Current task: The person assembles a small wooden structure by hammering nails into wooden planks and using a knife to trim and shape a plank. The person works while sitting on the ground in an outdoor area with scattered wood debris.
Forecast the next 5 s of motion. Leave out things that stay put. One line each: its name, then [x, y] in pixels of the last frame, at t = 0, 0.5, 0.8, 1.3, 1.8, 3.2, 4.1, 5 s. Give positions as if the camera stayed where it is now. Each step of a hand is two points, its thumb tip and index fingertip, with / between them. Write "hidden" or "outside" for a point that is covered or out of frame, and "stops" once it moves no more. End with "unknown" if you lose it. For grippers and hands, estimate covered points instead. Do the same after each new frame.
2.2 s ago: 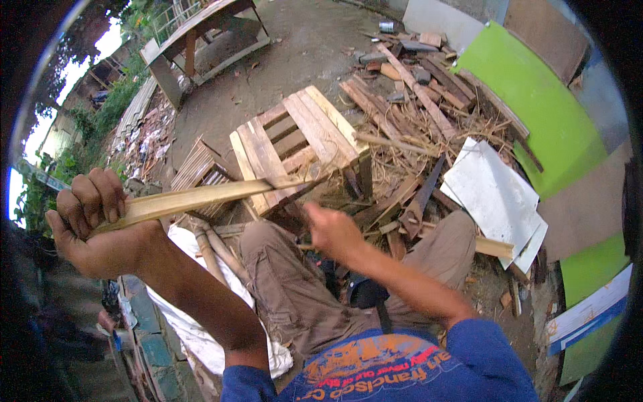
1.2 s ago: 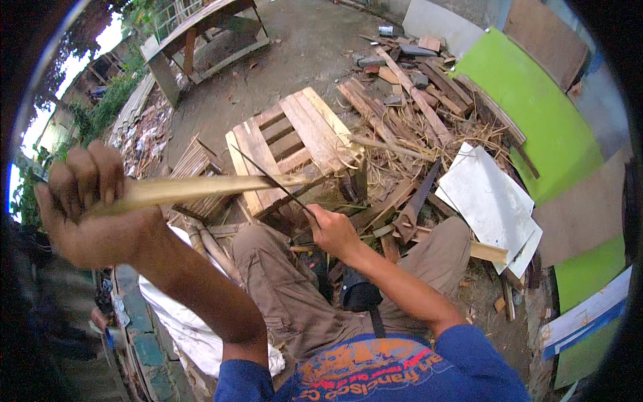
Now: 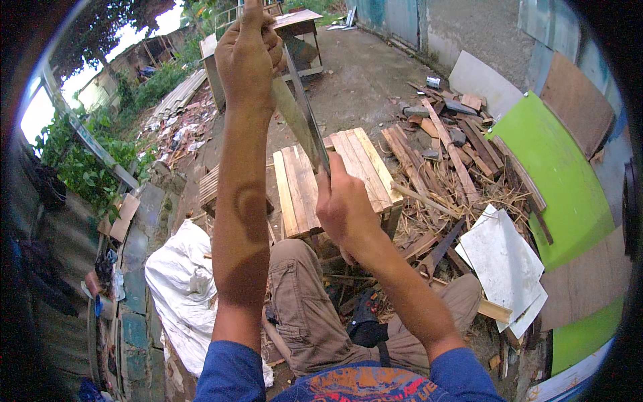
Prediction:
long pale wooden slat: [281, 98] [286, 112] [296, 119] [277, 130] [236, 196] [350, 243] [338, 252] [332, 211]
long dark-bladed knife: [310, 119] [348, 213] [341, 187] [380, 250] [414, 269] hidden hidden hidden
left hand: [250, 3]/[262, 33] [221, 25]/[244, 27] [251, 16]/[265, 39] [245, 43]/[241, 54] [218, 191]/[228, 180] [352, 251]/[353, 241] [334, 245]/[337, 236] [323, 209]/[315, 196]
right hand: [323, 172]/[325, 162] [355, 237]/[356, 234] [347, 220]/[349, 199] [381, 272]/[385, 264] [406, 276]/[411, 275] [357, 238]/[360, 237] [367, 280]/[373, 274] [340, 230]/[338, 246]

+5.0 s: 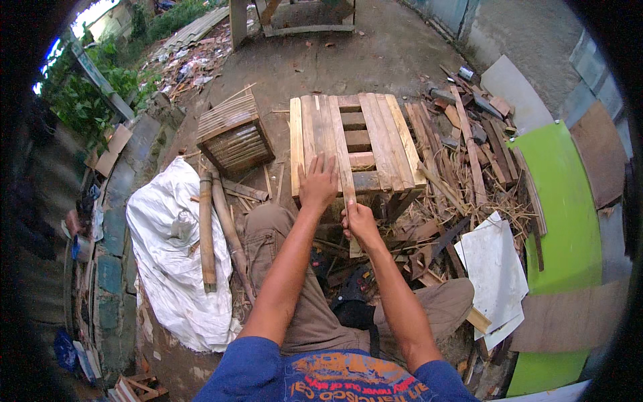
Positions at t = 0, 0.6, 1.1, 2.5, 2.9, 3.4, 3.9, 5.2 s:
left hand: [334, 170]/[329, 154] [336, 170]/[338, 154] [335, 165]/[331, 163] [346, 158]/[342, 139] [345, 158]/[341, 140] [346, 157]/[342, 139] [345, 155]/[341, 138] [372, 212]/[380, 192]
right hand: [350, 198]/[343, 215] [347, 194]/[341, 211] [346, 193]/[339, 209] [355, 193]/[346, 203] [346, 192]/[342, 202] [348, 194]/[343, 201] [348, 192]/[342, 200] [372, 217]/[368, 225]

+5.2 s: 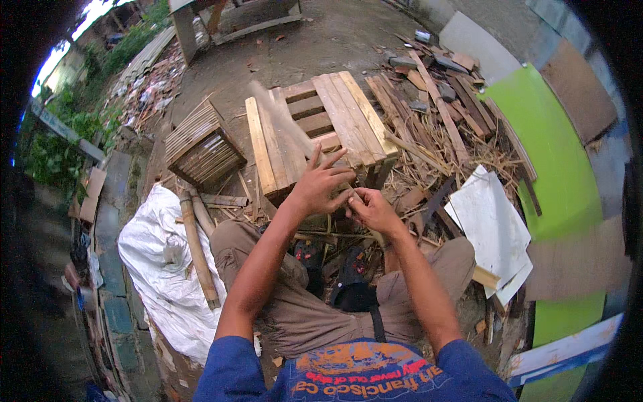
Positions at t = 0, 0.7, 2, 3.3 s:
long pale wooden slat: [323, 166] [331, 218] [305, 172] [304, 175]
hand saw with wooden handle: [437, 199] [437, 199] [477, 200] [358, 204]
left hand: [348, 193]/[352, 171] [355, 234]/[355, 223] [333, 165]/[320, 158] [339, 163]/[330, 160]
right hand: [349, 198]/[348, 207] [376, 225]/[371, 221] [462, 236]/[457, 238] [360, 244]/[363, 256]

